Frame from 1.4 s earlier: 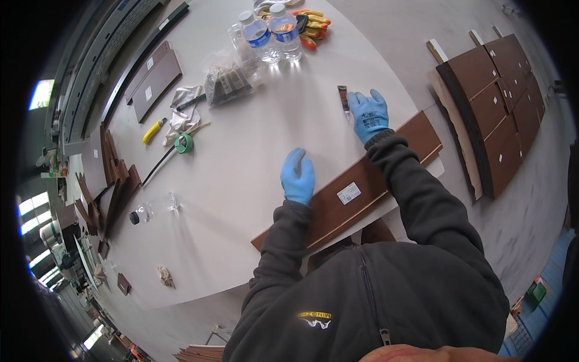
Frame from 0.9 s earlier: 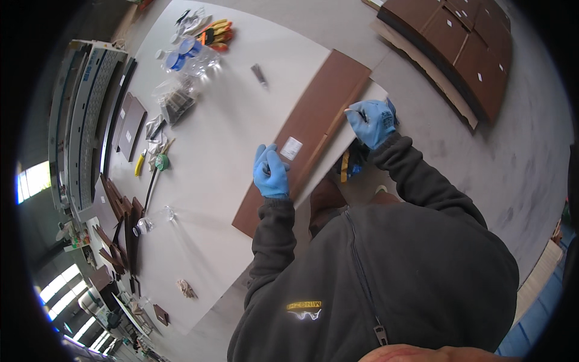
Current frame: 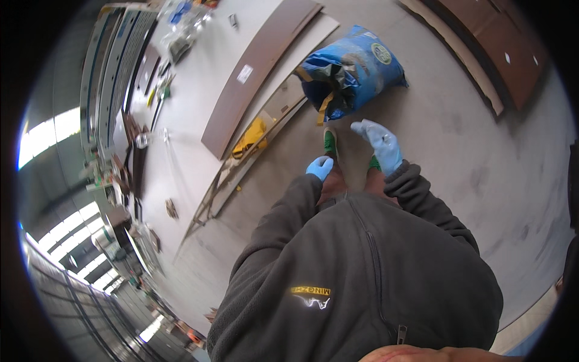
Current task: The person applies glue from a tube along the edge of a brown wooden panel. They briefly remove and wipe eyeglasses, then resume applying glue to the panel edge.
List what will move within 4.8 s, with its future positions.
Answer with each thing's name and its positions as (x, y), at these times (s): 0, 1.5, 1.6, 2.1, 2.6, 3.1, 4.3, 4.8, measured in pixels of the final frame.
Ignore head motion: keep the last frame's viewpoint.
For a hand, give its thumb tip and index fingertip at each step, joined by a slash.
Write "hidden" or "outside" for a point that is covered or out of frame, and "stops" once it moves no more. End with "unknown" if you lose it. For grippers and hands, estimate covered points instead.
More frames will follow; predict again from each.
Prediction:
blue work glove: (383, 147) (213, 218) (208, 207) (192, 183) (192, 183) hidden hidden hidden
black bag with grey strap: hidden hidden hidden hidden hidden (243, 139) (242, 137) (252, 127)
left hand: (331, 160)/(329, 158) (206, 238)/(205, 233) (197, 226)/(197, 218) (188, 216)/(188, 214) (251, 170)/(249, 170) (262, 150)/(253, 147) (255, 156)/(253, 155) (258, 152)/(255, 149)
right hand: (370, 129)/(358, 125) (218, 184)/(224, 178) (203, 186)/(208, 178) (215, 189)/(205, 172) (254, 140)/(248, 133) unknown

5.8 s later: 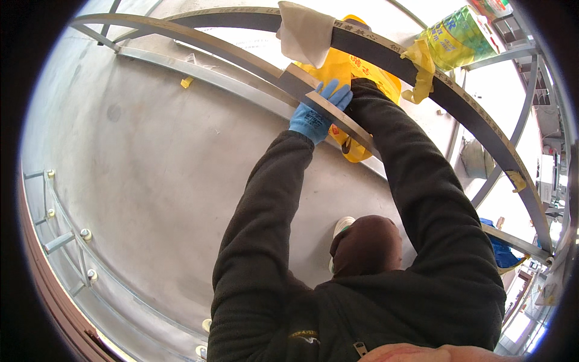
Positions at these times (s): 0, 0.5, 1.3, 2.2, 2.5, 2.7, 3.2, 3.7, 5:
yellow printed tote bag: (346, 91) (349, 98) (345, 102) (349, 102) (351, 101) (351, 101) (341, 104) stops
black bag with grey strap: (349, 98) (343, 97) (351, 113) (347, 108) (350, 110) (349, 111) (351, 136) (347, 115) (337, 101)
left hand: (336, 110)/(348, 94) (310, 88)/(310, 86) (333, 103)/(328, 100) (352, 136)/(344, 126) (349, 130)/(346, 128) (349, 135)/(347, 131) (356, 155)/(355, 146) (341, 120)/(334, 124) (343, 123)/(343, 122)
right hand: (345, 84)/(345, 74) (356, 114)/(358, 104) (360, 127)/(358, 113) (354, 122)/(354, 118) (358, 120)/(361, 119) (362, 120)/(362, 117) (328, 76)/(327, 67) (339, 97)/(337, 87) (333, 102)/(332, 95)

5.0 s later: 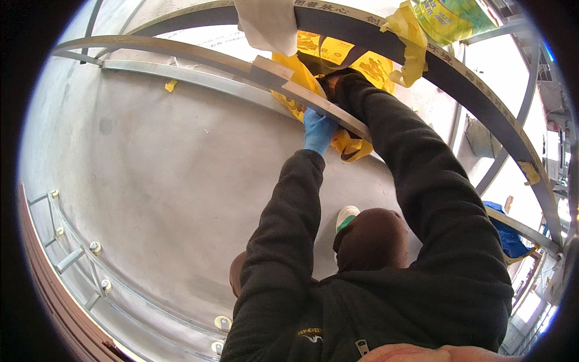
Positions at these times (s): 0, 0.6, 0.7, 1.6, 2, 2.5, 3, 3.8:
yellow printed tote bag: (330, 89) (332, 90) (330, 89) (318, 92) (318, 92) hidden hidden hidden
black bag with grey strap: (326, 86) (330, 81) (335, 86) (345, 87) (345, 87) hidden hidden hidden
pink glasses case: hidden hidden hidden (309, 177) outside hidden hidden hidden
left hand: (335, 109)/(334, 108) (336, 116)/(332, 113) (336, 114)/(333, 112) (258, 141)/(271, 128) outside/(110, 269) unknown
right hand: (323, 87)/(321, 80) (324, 83)/(317, 75) (330, 83)/(322, 75) (310, 216)/(310, 187) outside/(243, 350) unknown

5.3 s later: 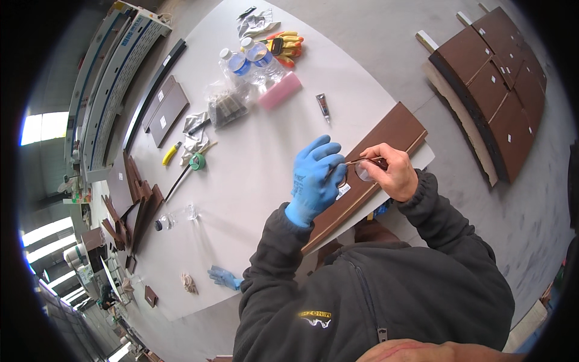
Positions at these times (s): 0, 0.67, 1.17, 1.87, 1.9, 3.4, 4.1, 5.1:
round-framed eyeglasses: (355, 170) (341, 237) outside hidden hidden hidden hidden hidden
left hand: (342, 164)/(343, 158) (292, 228)/(307, 219) outside outside outside (385, 133)/(383, 113) (387, 133)/(382, 112) (293, 123)/(272, 117)
right hand: (366, 164)/(368, 156) (370, 222)/(373, 216) outside outside outside (416, 120)/(415, 121) (421, 126)/(418, 126) (269, 41)/(267, 33)

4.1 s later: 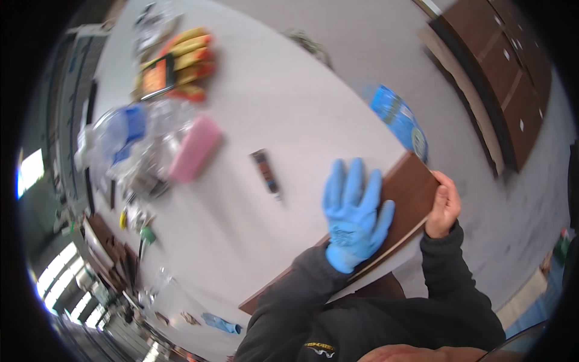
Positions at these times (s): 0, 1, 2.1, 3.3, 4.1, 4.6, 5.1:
left hand: (384, 204)/(377, 173) (234, 185)/(202, 181) (225, 186)/(199, 181) (220, 191)/(200, 186) (219, 192)/(200, 187) (222, 190)/(200, 187) (224, 188)/(200, 184)
right hand: (441, 184)/(434, 174) (174, 51)/(171, 37) (447, 201)/(450, 188) (434, 162)/(441, 152) (435, 146)/(439, 140) (451, 171)/(456, 162) (275, 172)/(288, 163)

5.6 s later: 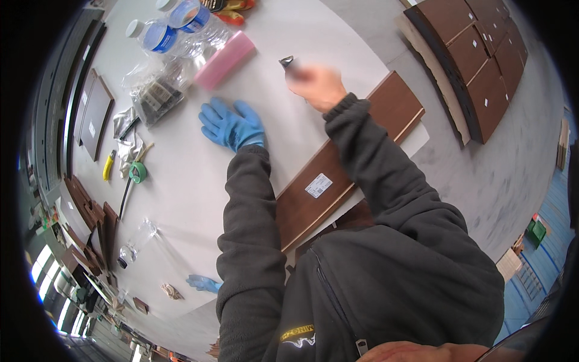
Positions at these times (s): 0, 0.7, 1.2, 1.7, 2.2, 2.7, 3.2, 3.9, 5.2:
long brown wooden panel with white label: (328, 179) (321, 166) (326, 169) (332, 137) (326, 160) (320, 175) (325, 195) (351, 236) (361, 234)
small dark glue tube: (292, 70) (417, 88) (436, 111) (441, 101) (441, 113) (438, 133) (448, 164) (489, 173) (497, 204)
blue work glove: (204, 283) (204, 283) (204, 283) (203, 287) (190, 267) stops
left hand: (240, 103)/(214, 99) (282, 163)/(280, 150) (344, 218)/(346, 210) (217, 271)/(203, 287) (203, 263)/(189, 273) (346, 183)/(322, 198) (419, 175)/(422, 159) (459, 250)/(446, 231) (462, 261)/(450, 238)
right hand: (292, 85)/(298, 74) (408, 92)/(414, 96) (424, 113)/(428, 113) (430, 102)/(433, 102) (427, 114)/(431, 115) (427, 137)/(426, 134) (436, 169)/(435, 164) (487, 176)/(474, 177) (488, 196)/(488, 192)

